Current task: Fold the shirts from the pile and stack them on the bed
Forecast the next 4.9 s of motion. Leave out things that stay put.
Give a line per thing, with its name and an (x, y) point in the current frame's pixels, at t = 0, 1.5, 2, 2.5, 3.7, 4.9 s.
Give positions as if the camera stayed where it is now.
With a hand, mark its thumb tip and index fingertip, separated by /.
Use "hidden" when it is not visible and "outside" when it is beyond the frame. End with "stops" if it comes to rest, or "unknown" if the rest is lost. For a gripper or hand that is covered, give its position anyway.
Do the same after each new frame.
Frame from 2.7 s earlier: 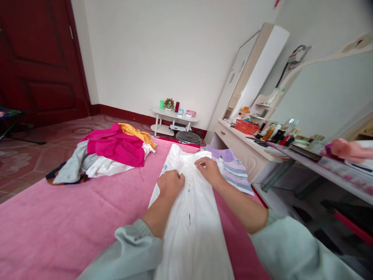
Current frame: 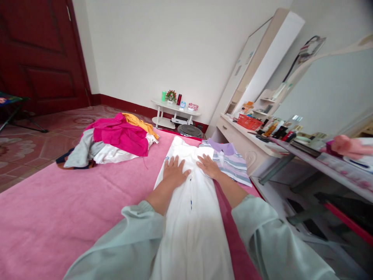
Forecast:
white T-shirt with blue print: (191, 201) (193, 279) outside (184, 200) (188, 197) (191, 197)
left hand: (190, 170)/(184, 160) outside unknown
right hand: (197, 163)/(198, 157) outside unknown

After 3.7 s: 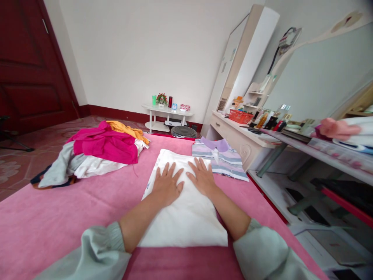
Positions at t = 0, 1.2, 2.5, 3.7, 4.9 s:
left hand: (183, 182)/(183, 169) (182, 182)/(183, 169) (184, 182)/(183, 169) (192, 223)/(192, 199) (155, 198)/(143, 184)
right hand: (188, 173)/(189, 162) (206, 169)/(199, 156) (192, 173)/(196, 162) (213, 196)/(214, 199) (201, 191)/(204, 182)

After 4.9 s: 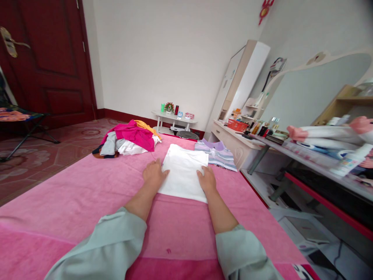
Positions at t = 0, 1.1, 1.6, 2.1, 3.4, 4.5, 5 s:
white T-shirt with blue print: (184, 173) (192, 160) (196, 173) (201, 171) (196, 183) (193, 165) (202, 180)
left hand: (169, 170)/(161, 162) (176, 180)/(180, 179) (181, 182)/(184, 168) (189, 177)/(196, 174) (172, 167)/(170, 169) (199, 204)/(202, 198) (189, 166)/(192, 170)
right hand: (200, 171)/(202, 167) (164, 157)/(171, 157) (199, 154)/(198, 154) (206, 154)/(206, 153) (222, 175)/(222, 173) (182, 175)/(191, 173) (200, 172)/(203, 173)

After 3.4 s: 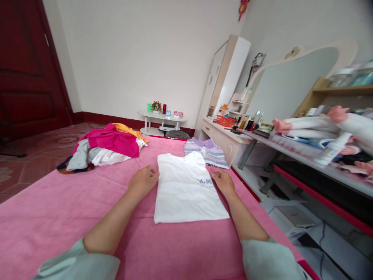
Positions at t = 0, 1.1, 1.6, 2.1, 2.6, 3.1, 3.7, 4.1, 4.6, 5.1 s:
white T-shirt with blue print: (186, 188) (177, 167) (184, 179) (208, 126) (197, 144) (196, 143) (196, 141) (197, 146) (193, 141) (202, 149)
left hand: (159, 174)/(157, 176) (190, 214)/(194, 206) (177, 172)/(181, 175) (162, 176)/(166, 176) stops
right hand: (213, 175)/(214, 172) (171, 182)/(181, 177) (190, 176)/(193, 177) (215, 123)/(219, 124) (209, 148)/(215, 149) (209, 150)/(210, 146) (189, 152)/(190, 148) (209, 153)/(212, 152) (198, 158)/(199, 151) (194, 163)/(197, 157)

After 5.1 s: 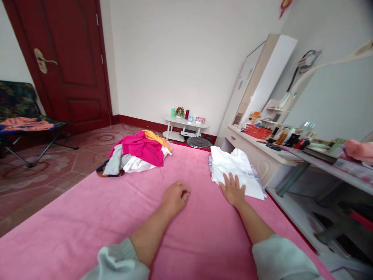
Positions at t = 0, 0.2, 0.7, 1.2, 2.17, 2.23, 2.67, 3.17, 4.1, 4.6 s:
magenta shirt: (142, 148) (142, 148) (142, 148) (148, 150) (157, 177) (158, 179) (196, 186) (228, 213) (207, 219) (206, 220)
orange shirt: (157, 138) (157, 138) (157, 138) (157, 138) (157, 138) (157, 138) (157, 138) (157, 138) (165, 146) (150, 134)
left hand: (186, 194)/(190, 193) (186, 194)/(189, 194) (182, 194)/(186, 192) (143, 149)/(138, 138) (202, 241)/(215, 237) (207, 247)/(219, 244) (190, 209)/(195, 199) (187, 203)/(186, 185) (175, 161)/(179, 155) (138, 130)/(139, 124)
right hand: (221, 182)/(224, 174) (215, 190)/(219, 182) (201, 202)/(203, 191) (201, 202)/(202, 192) (211, 189)/(206, 184) (203, 194)/(201, 184) (239, 192)/(236, 186) unknown

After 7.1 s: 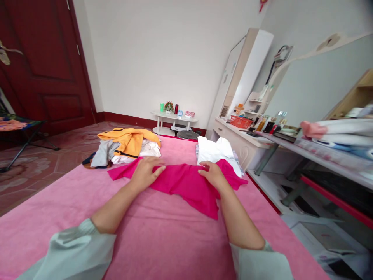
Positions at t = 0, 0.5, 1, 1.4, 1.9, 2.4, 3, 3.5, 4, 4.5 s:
magenta shirt: (184, 183) (185, 186) (180, 181) (176, 178) (175, 178) (177, 200) (187, 184) (193, 183) (195, 185) (189, 184)
left hand: (164, 167)/(165, 163) (164, 175)/(164, 169) unknown
right hand: (202, 170)/(201, 163) (209, 173)/(208, 171) (216, 165)/(209, 166) (200, 174)/(195, 160) (198, 176)/(191, 170) (183, 187)/(182, 185) (212, 156)/(210, 154) (226, 150)/(225, 146) (218, 155)/(217, 147) (199, 159)/(196, 155)

